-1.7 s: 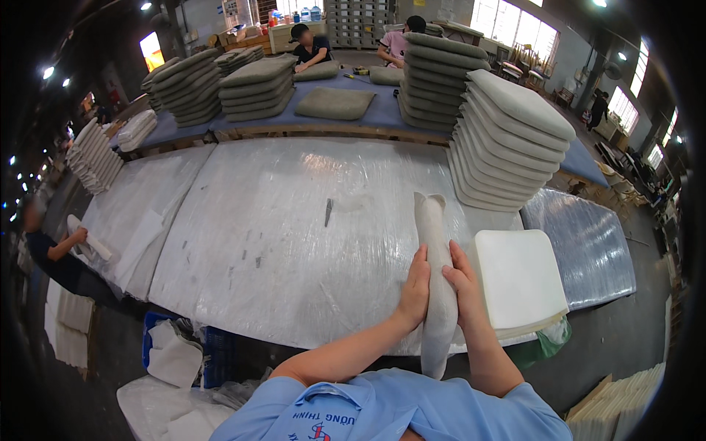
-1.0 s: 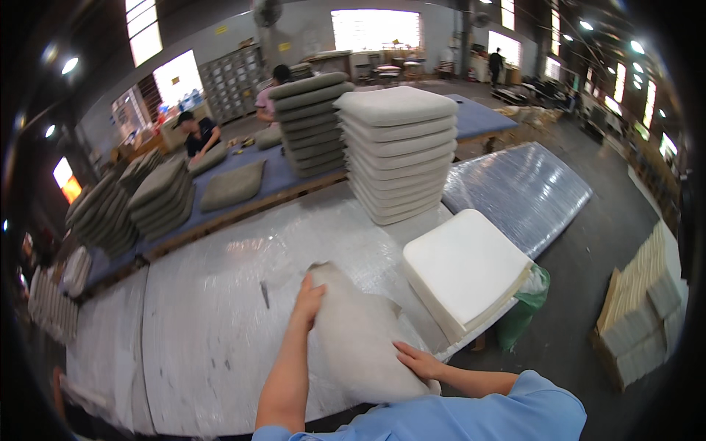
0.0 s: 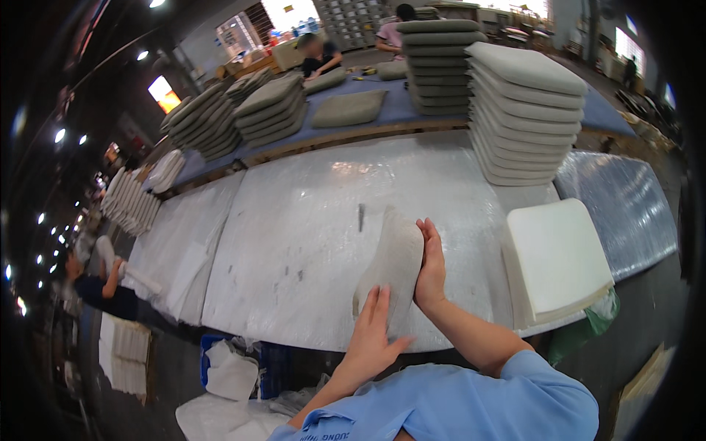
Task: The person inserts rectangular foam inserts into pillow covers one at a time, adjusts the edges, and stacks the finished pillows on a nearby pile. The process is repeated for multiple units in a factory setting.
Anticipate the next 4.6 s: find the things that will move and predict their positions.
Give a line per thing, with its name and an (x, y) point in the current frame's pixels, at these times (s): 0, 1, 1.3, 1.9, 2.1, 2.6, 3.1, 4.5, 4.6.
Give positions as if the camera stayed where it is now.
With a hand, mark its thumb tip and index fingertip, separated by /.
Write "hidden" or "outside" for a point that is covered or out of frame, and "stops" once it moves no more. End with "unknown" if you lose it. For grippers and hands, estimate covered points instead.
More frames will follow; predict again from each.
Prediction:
light gray covered cushion: (392, 276) (348, 301) (354, 299) (338, 302) (334, 313) (382, 279) (431, 252) (465, 297) (454, 302)
left hand: (405, 335)/(379, 289) (344, 362)/(310, 338) (352, 365)/(321, 340) (335, 366)/(306, 338) (322, 359)/(294, 336) (342, 330)/(326, 309) (405, 326)/(382, 290) (401, 313)/(406, 321) (390, 313)/(395, 320)
right hand: (434, 238)/(421, 222) (342, 331)/(331, 316) (338, 339)/(334, 326) (332, 319)/(328, 309) (362, 261)/(362, 259) (386, 224)/(398, 228) (397, 292)/(406, 280) (517, 247)/(516, 233) (511, 257)/(515, 244)

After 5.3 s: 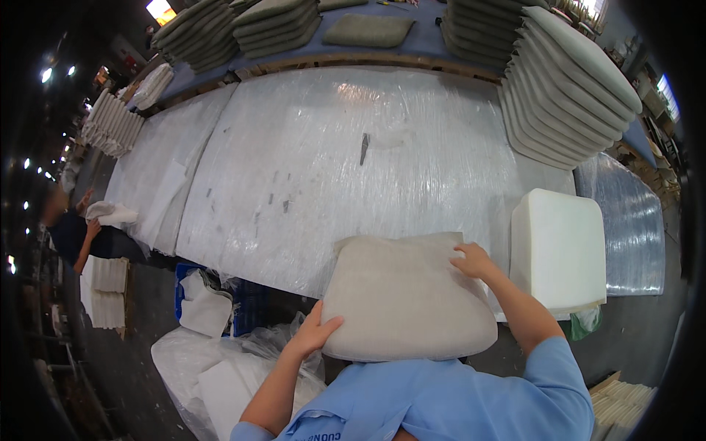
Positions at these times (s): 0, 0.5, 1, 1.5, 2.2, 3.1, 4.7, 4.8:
light gray covered cushion: (406, 298) (409, 310) (409, 311) (408, 306) (401, 295) (401, 298) (415, 277) (413, 277)
left hand: (346, 315)/(334, 298) (389, 264)/(370, 245) (393, 241)/(390, 236) (393, 238)/(391, 236) (364, 235)/(358, 237) (364, 234)/(359, 237) (340, 312)/(350, 302) (343, 312)/(352, 304)
right hand: (455, 261)/(459, 248) (431, 235)/(430, 230) (426, 232)/(432, 236) (422, 223)/(426, 230) (437, 216)/(440, 221) (439, 213)/(441, 220) (492, 277)/(485, 278) (495, 281)/(485, 282)

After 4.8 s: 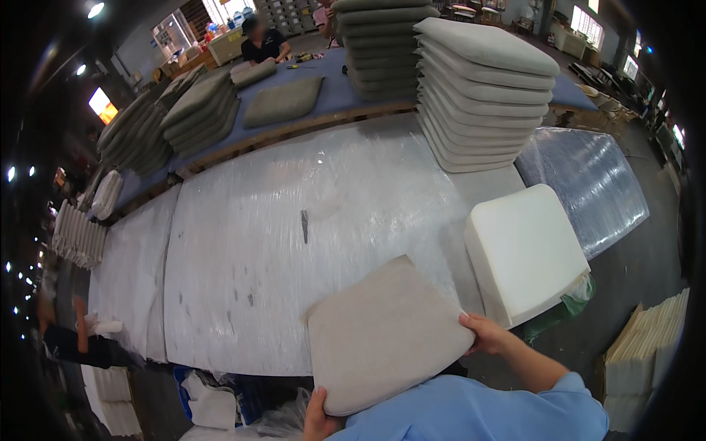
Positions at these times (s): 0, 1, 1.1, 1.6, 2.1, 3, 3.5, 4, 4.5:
light gray covered cushion: (384, 334) (395, 150) stops
white foam insert: (528, 248) (528, 248) (528, 248) (528, 248) (528, 248) (528, 248) (529, 251) (534, 241) (458, 294)
left hand: (324, 386)/(333, 375) (345, 202)/(326, 198) (357, 242)/(345, 237) (366, 354)/(362, 355) (350, 344)/(348, 348) (462, 303)/(455, 304) (502, 300)/(489, 307) (502, 298)/(497, 300) (398, 329)/(400, 323)
right hand: (459, 313)/(454, 314) (457, 173)/(453, 179) (449, 198)/(447, 204) (415, 235)/(412, 240) (424, 309)/(424, 316) (556, 307)/(551, 308) (568, 253)/(572, 259) (589, 242)/(592, 240) (529, 293)/(527, 290)

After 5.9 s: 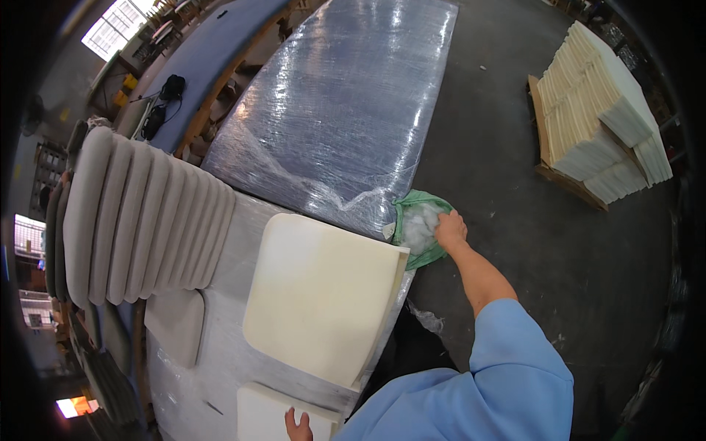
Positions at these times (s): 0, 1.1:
tuft of white fiber stuffing: (419, 227) (396, 263)
left hand: (305, 410)/(291, 404) (383, 272)/(387, 258)
right hand: (437, 225)/(441, 219) (426, 254)/(415, 224)

